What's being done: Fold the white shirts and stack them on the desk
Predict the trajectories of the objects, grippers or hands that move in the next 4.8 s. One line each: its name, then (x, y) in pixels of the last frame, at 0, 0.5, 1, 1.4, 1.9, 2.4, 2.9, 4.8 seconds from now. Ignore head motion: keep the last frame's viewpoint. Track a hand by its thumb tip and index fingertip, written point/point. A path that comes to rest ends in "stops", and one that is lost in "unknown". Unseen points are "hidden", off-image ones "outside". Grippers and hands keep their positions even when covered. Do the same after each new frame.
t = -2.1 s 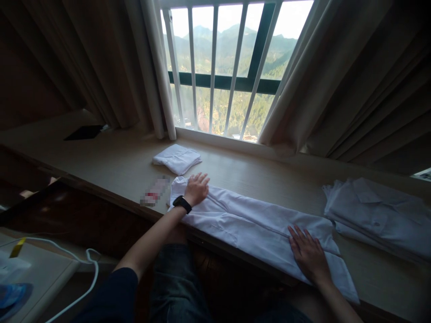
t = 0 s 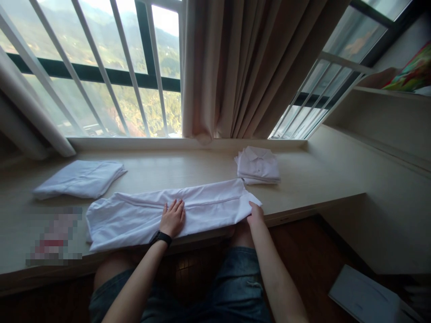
white collared shirt: (174, 214) (155, 216) (153, 216) (150, 218) (149, 219) (150, 220) (150, 221) (192, 209)
left hand: (184, 211)/(186, 203) (183, 214)/(186, 206) (173, 207)/(176, 203) (167, 207)/(170, 209) (176, 214)/(177, 215) (169, 214)/(172, 215) (134, 239)/(126, 233) (174, 217)/(170, 207)

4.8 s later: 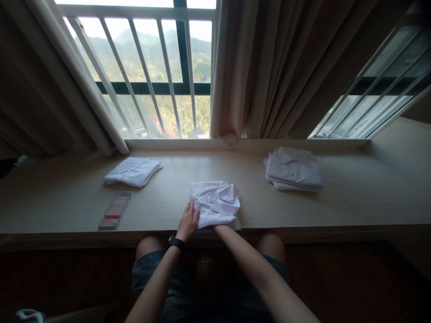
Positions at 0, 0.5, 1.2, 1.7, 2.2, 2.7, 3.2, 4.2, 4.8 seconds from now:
white collared shirt: (214, 205) (214, 209) (223, 216) stops
left hand: (198, 210)/(195, 202) (197, 207)/(184, 200) (218, 237)/(214, 232) (202, 208)/(196, 204) (206, 203)/(204, 197) (219, 189)/(217, 187) (210, 194)/(208, 189) (215, 185)/(212, 188) (211, 192)/(208, 191)
right hand: (207, 212)/(210, 205) (226, 228)/(226, 220) (242, 200)/(243, 197) (243, 209)/(247, 205) (248, 209)/(251, 207) (234, 212)/(232, 208) (235, 212)/(233, 210) stops

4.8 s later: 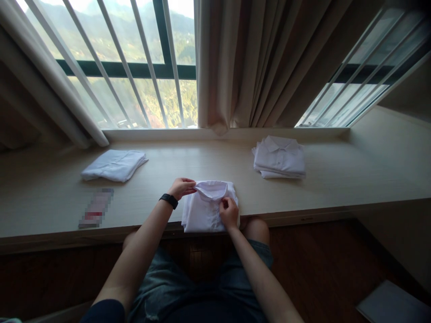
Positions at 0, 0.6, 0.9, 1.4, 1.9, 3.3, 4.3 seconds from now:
left hand: (198, 184)/(194, 182) (198, 187)/(195, 183) (196, 185)/(194, 178) (196, 192)/(201, 180) (201, 187)/(200, 184) (188, 188)/(185, 190) (209, 197)/(209, 187)
right hand: (223, 203)/(221, 201) (223, 204)/(221, 201) (222, 204)/(221, 202) (228, 193)/(220, 186) (223, 182)/(225, 181) (228, 185)/(228, 185) (212, 197)/(214, 187)

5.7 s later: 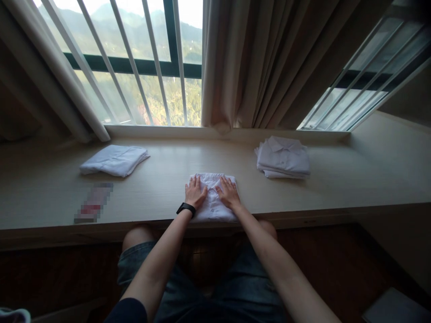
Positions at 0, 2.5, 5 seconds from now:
left hand: (207, 189)/(201, 178) (192, 211)/(188, 213) (204, 217)/(202, 221)
right hand: (217, 189)/(220, 179) (236, 214)/(240, 209) unknown

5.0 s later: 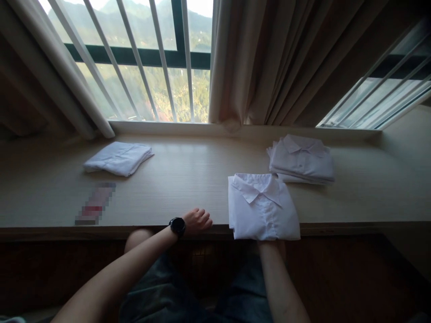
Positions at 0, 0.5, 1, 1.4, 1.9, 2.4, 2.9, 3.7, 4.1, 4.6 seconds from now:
white collared shirt: (119, 158) (119, 158) (119, 158) (119, 158) (119, 158) (119, 158) (127, 154) (194, 169) (208, 185) (235, 186)
left hand: (209, 225)/(206, 228) (208, 221)/(206, 223) (210, 222)/(206, 224) (210, 227)/(205, 230) (134, 203)/(125, 210) (137, 167)/(131, 155) (137, 160)/(139, 156) (170, 135)/(173, 143) (168, 126)/(172, 130) (203, 178)/(209, 151)

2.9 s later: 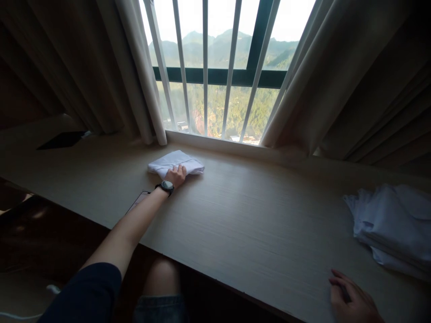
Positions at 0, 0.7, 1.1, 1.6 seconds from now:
white collared shirt: (176, 164) (273, 236) (316, 304) hidden
left hand: (183, 174)/(185, 168) (251, 180)/(250, 188) (261, 174)/(271, 184) unknown
right hand: (335, 286)/(331, 281) (310, 278)/(312, 239) unknown

